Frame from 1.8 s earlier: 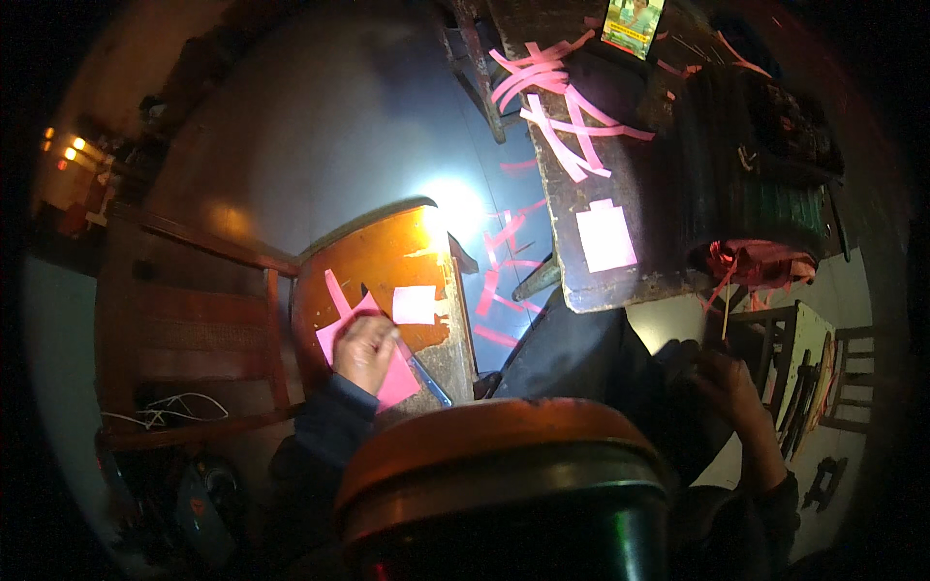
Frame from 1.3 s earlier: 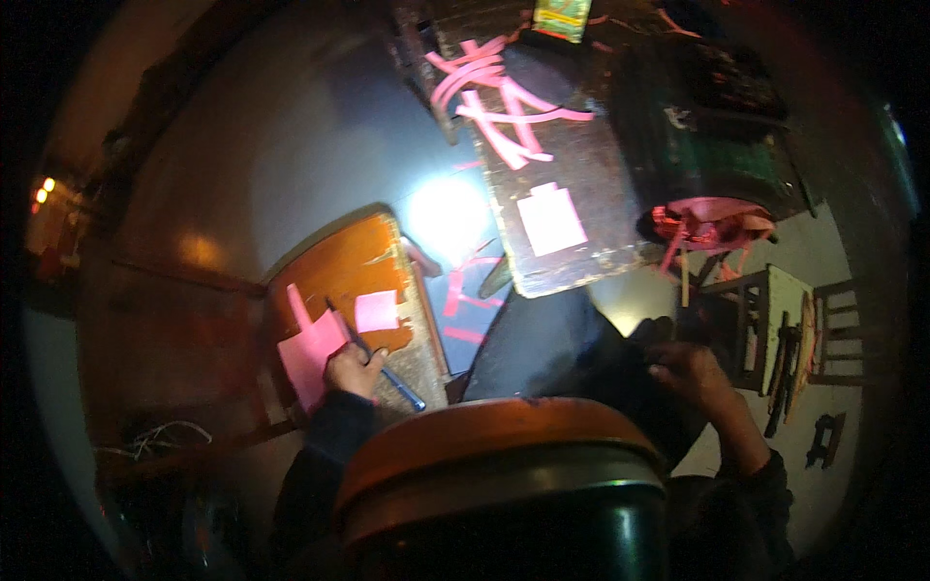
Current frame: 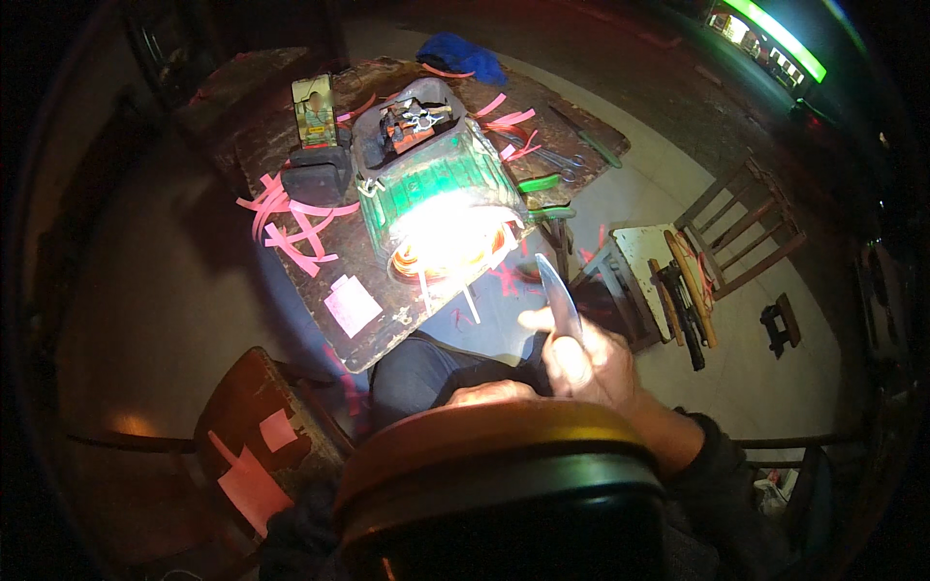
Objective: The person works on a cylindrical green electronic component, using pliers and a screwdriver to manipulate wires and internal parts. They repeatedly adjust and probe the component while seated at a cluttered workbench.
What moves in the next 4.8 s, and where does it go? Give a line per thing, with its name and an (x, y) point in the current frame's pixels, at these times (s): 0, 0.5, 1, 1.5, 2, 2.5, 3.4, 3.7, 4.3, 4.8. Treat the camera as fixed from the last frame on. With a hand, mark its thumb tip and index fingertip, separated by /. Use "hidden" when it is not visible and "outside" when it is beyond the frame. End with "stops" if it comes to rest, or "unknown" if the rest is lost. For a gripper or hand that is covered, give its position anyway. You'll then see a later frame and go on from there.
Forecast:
long knife with metal handle: (564, 317) (530, 287) (611, 260) (612, 244) (616, 264) (610, 267) (555, 405) (556, 404) (575, 362) (588, 371)
thin bamboo sliver: (471, 302) (466, 285) (473, 306) (473, 308) (471, 303) (452, 280) hidden hidden (556, 388) (600, 363)
left hand: (524, 412)/(529, 401) (466, 286)/(482, 293) (465, 280)/(483, 277) (461, 284)/(479, 275) (464, 284)/(486, 290) (435, 276)/(467, 281) (466, 207)/(452, 230) (507, 276)/(515, 306) (541, 413)/(535, 408) (494, 346)/(497, 289)
right hand: (545, 348)/(528, 325) (537, 301)/(542, 281) (504, 279)/(504, 266) (497, 274)/(498, 270) (496, 286)/(498, 285) (499, 285)/(505, 282) (563, 427)/(570, 420) (561, 428)/(567, 417) (553, 387)/(553, 377) (592, 373)/(598, 366)

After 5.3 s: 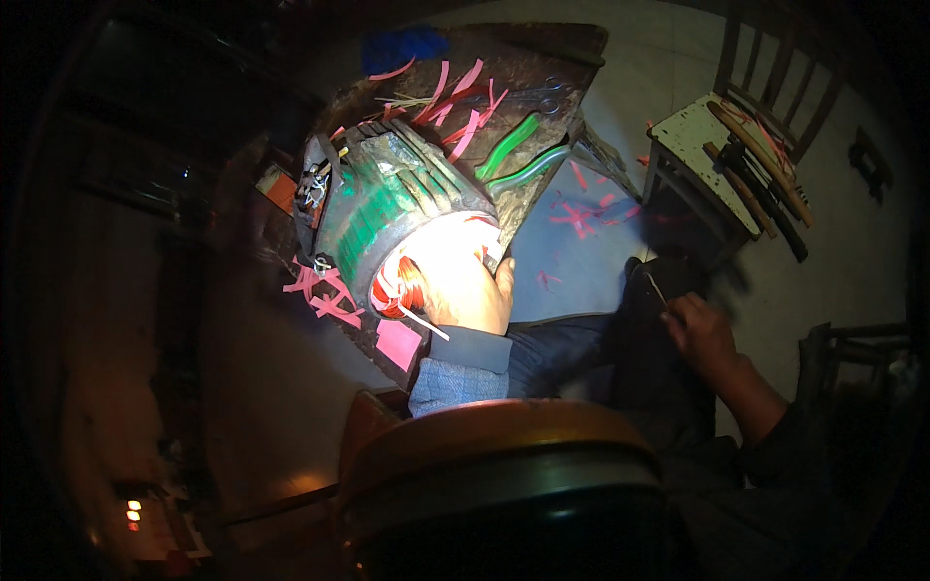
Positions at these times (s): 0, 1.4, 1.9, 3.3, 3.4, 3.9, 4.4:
long knife with metal handle: hidden hidden hidden (664, 289) (674, 262) (556, 54) (464, 72)
thin bamboo sliver: (655, 288) (654, 276) (661, 278) (665, 275) (673, 240) (562, 64) hidden
left hand: (507, 265)/(466, 233) (525, 319)/(470, 270) (514, 320)/(467, 268) (504, 312)/(462, 271) (502, 308)/(465, 268) (509, 320)/(470, 270) (513, 330)/(487, 287)
right hand: (666, 319)/(671, 312) (666, 315)/(673, 311) (668, 315)/(677, 308) (669, 317)/(682, 312) (676, 301)/(688, 295) (593, 87)/(602, 84) (478, 85)/(487, 64)

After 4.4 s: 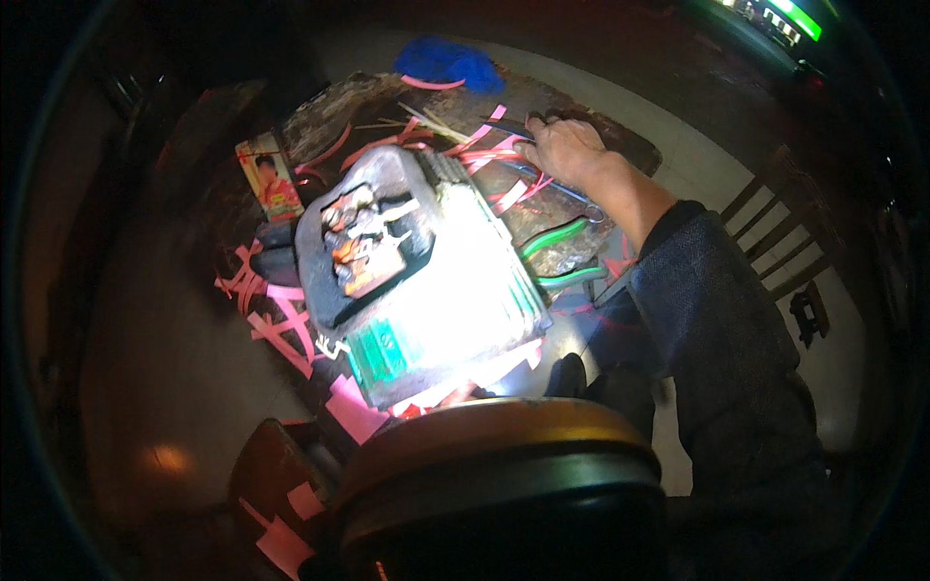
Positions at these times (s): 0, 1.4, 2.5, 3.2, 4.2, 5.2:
green electric motor housing: (429, 276) (428, 267) (429, 262) (429, 268) (431, 276) (377, 263)
long knife with metal handle: (516, 128) (547, 163) stops
left hand: (484, 423)/(472, 376) (433, 385)/(443, 356) (438, 369)/(448, 339) (426, 411)/(455, 370) (495, 393)/(480, 340) (482, 345)/(435, 345)
right hand: (521, 148)/(535, 129) (470, 376)/(452, 347) (471, 368)/(469, 353) (458, 368)/(450, 352) (728, 372)/(735, 361) (729, 340)/(738, 333)

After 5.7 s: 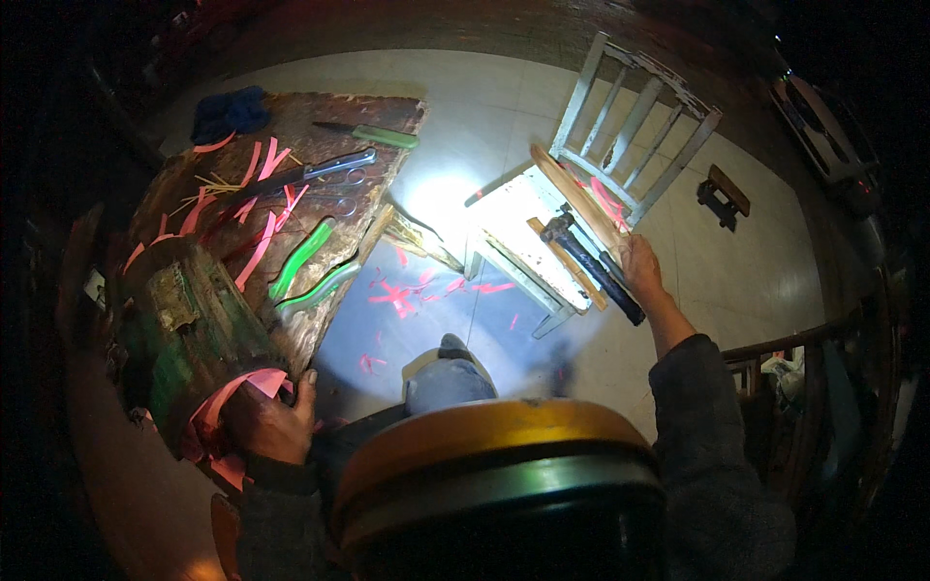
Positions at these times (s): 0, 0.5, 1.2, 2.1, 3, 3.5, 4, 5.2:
metal scissors: (323, 195) (323, 195) (323, 195) (323, 195) (323, 195) (323, 195) (323, 195) (399, 205)
long flat wooden stick: (578, 203) (551, 214) (552, 213) (536, 223) (543, 224) (583, 211) (571, 191) hidden
left hand: (304, 375)/(257, 383) (352, 407)/(273, 369) (354, 452)/(292, 409) (396, 475)/(369, 439) (370, 496)/(351, 462) (359, 485)/(339, 460) (369, 491)/(352, 463) (365, 485)/(354, 461)
right hand: (622, 249)/(627, 245) (592, 268)/(598, 257) (587, 256)/(594, 238) (582, 258)/(592, 248) (594, 272)/(609, 256) (618, 251)/(630, 248) (570, 219)/(579, 201) (422, 203)/(419, 201)

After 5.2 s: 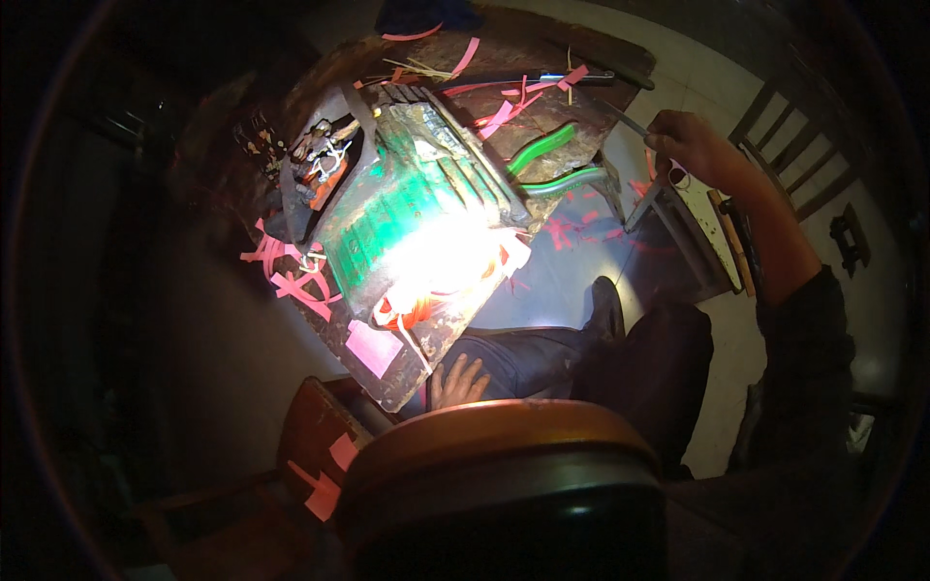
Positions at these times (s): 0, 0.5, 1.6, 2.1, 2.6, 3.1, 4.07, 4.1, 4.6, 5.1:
metal scissors: (645, 134) (601, 86) (601, 342) (544, 377) (533, 338) (554, 351) (525, 325) (527, 324) (531, 320) (512, 322)
left hand: (486, 404)/(485, 377) (489, 401)/(483, 374) (551, 374)/(557, 340) (523, 340)/(538, 336) (500, 299)/(522, 291) (495, 301)/(524, 298) (475, 286)/(516, 288) (474, 286)/(515, 289) (479, 281)/(514, 297) (309, 226)/(267, 149)
right hand: (652, 141)/(643, 139) (619, 115)/(622, 126) (620, 397)/(616, 392) (577, 410)/(567, 379) (576, 389)/(557, 340) (579, 375)/(561, 338) (554, 349)/(512, 302) (552, 348)/(512, 301) (552, 341)/(509, 291) (540, 357)/(506, 305)

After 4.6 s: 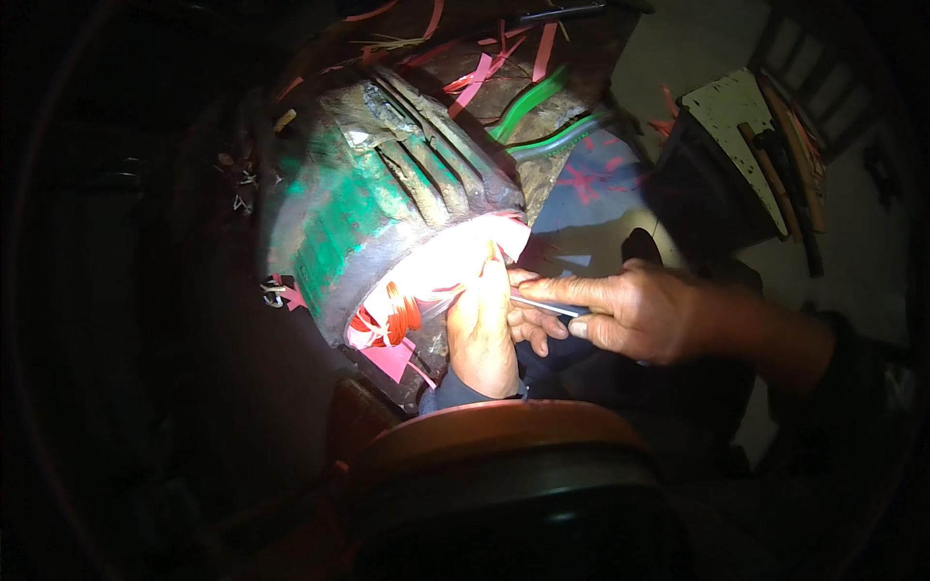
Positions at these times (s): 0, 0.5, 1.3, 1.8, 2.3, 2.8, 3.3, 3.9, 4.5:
green electric motor housing: (392, 200) (392, 200) (394, 191) (384, 197) (381, 202) (377, 199) (374, 197) (381, 193) (381, 193)
metal scissors: (549, 306) (526, 311) (462, 349) (535, 397) (566, 342) (568, 347) (568, 312) (590, 291) (594, 284)
left hand: (483, 268)/(530, 277) (229, 281)/(189, 198) (302, 192)/(263, 129) (290, 200)/(253, 130) (264, 227)/(213, 145) unknown
right hand: (576, 329)/(518, 276) (565, 347)/(518, 293) (466, 393)/(462, 322) (578, 437)/(545, 392) (580, 376)/(562, 325) (584, 385)/(568, 332) (569, 348)/(568, 300) (586, 325)/(590, 283) (586, 316)/(595, 273)

